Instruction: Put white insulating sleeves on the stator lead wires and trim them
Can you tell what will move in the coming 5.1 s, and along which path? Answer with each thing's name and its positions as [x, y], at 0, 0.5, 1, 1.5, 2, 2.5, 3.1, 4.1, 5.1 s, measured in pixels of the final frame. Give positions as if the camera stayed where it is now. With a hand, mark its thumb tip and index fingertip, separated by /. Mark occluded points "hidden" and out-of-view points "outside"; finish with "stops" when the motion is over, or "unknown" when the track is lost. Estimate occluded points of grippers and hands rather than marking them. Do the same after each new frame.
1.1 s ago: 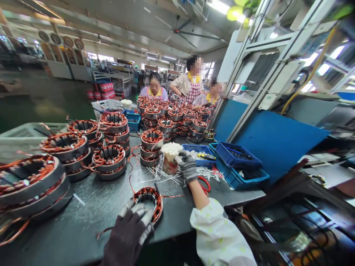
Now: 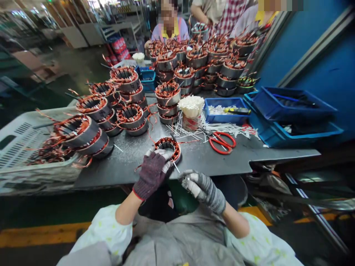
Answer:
thin white insulating sleeve: [177, 168] [175, 161] [174, 160] [173, 158] [174, 159] [176, 158] [179, 158] [178, 157] hidden
left hand: [168, 163]/[172, 155] [170, 158]/[173, 153] [171, 162]/[176, 155] [166, 161]/[172, 156] [171, 162]/[176, 154] [172, 162]/[176, 156] [173, 160]/[176, 155] [157, 171]/[167, 166] unknown
right hand: [187, 182]/[179, 179] [178, 159]/[181, 161] [177, 161]/[177, 162] [174, 159]/[176, 160] [176, 162]/[178, 164] [172, 160]/[173, 163] [180, 153]/[180, 162] [179, 167]/[172, 162] unknown

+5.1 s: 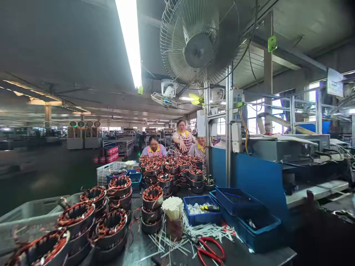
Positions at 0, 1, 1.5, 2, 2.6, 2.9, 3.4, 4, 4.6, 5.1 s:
thin white insulating sleeve: hidden hidden hidden hidden hidden [177, 255] outside outside outside outside

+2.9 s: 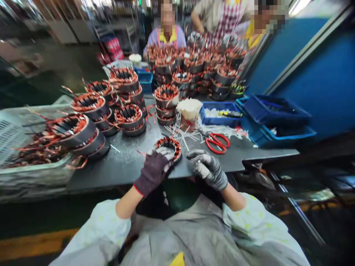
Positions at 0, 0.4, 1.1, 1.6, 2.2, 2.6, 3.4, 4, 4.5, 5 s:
copper-wound stator ring: [168, 150] [168, 153] [167, 153] [167, 153] [166, 154] [166, 154] [166, 154] [171, 157] [173, 159] [169, 156]
thin white insulating sleeve: [185, 144] [183, 171] [173, 164] [176, 164] [178, 164] [179, 165] [187, 169] [188, 150] [187, 149] hidden
left hand: [167, 167]/[174, 159] [170, 165]/[170, 162] [170, 165]/[171, 155] [172, 165]/[175, 160] [173, 166]/[175, 160] [173, 167]/[176, 161] [174, 165]/[175, 161] [174, 171]/[176, 167] [163, 169]/[167, 164] [164, 172]/[173, 166]
right hand: [196, 167]/[192, 168] [193, 187]/[189, 189] [183, 177]/[177, 176] [178, 164]/[178, 165] [179, 164]/[178, 165] [180, 165]/[180, 166] [193, 152]/[189, 154] [179, 164]/[176, 163] [178, 167]/[175, 164] [184, 148]/[181, 143]

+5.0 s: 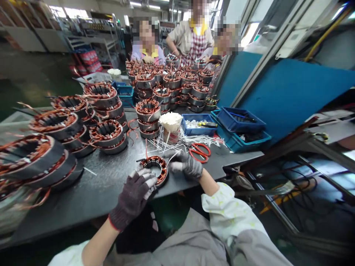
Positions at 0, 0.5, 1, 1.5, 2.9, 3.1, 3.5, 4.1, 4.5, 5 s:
thin white insulating sleeve: hidden hidden [177, 141] [166, 187] [160, 184] [160, 186] [157, 189] [160, 176] [160, 176] [172, 176]
left hand: [149, 189]/[158, 181] [152, 187]/[158, 178] [155, 181]/[158, 174] [156, 181]/[159, 173] [155, 179]/[156, 168] [155, 179]/[156, 168] [154, 177]/[153, 165] [156, 179]/[159, 172] stops
right hand: [169, 161]/[166, 156] [185, 121]/[184, 122] [190, 160]/[186, 162] [180, 205]/[174, 206] [168, 199]/[160, 199] [166, 202]/[159, 203] [164, 196]/[157, 195] [163, 177]/[163, 178] [162, 177]/[159, 177] [172, 168]/[169, 171]

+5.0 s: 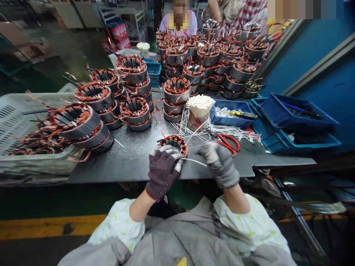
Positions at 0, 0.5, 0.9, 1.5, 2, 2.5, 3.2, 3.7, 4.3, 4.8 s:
copper-wound stator ring: [173, 149] [177, 153] [182, 159] [179, 152] [180, 151] [178, 153] [175, 153] [172, 154] [163, 158] [121, 96]
red-handled scissors: [226, 143] [226, 143] [226, 143] [234, 145] [200, 162] [204, 158] [199, 167] [219, 141] [227, 140] [227, 140]
thin white insulating sleeve: [194, 161] [185, 169] [208, 151] [209, 144] hidden hidden hidden hidden hidden hidden
left hand: [179, 161]/[181, 157] [177, 166]/[181, 161] [183, 168]/[184, 166] [175, 161]/[177, 159] [174, 160]/[175, 157] [175, 162]/[175, 160] [166, 158]/[169, 151] [181, 165]/[181, 154] [174, 169]/[168, 163] [142, 110]/[132, 105]
right hand: [198, 153]/[192, 156] [186, 168]/[184, 170] [223, 131]/[217, 132] [228, 150]/[227, 143] [195, 167]/[201, 153] [199, 157]/[207, 151] [199, 176]/[204, 160] [218, 142]/[220, 136] [198, 150]/[196, 146] [196, 151]/[194, 147]

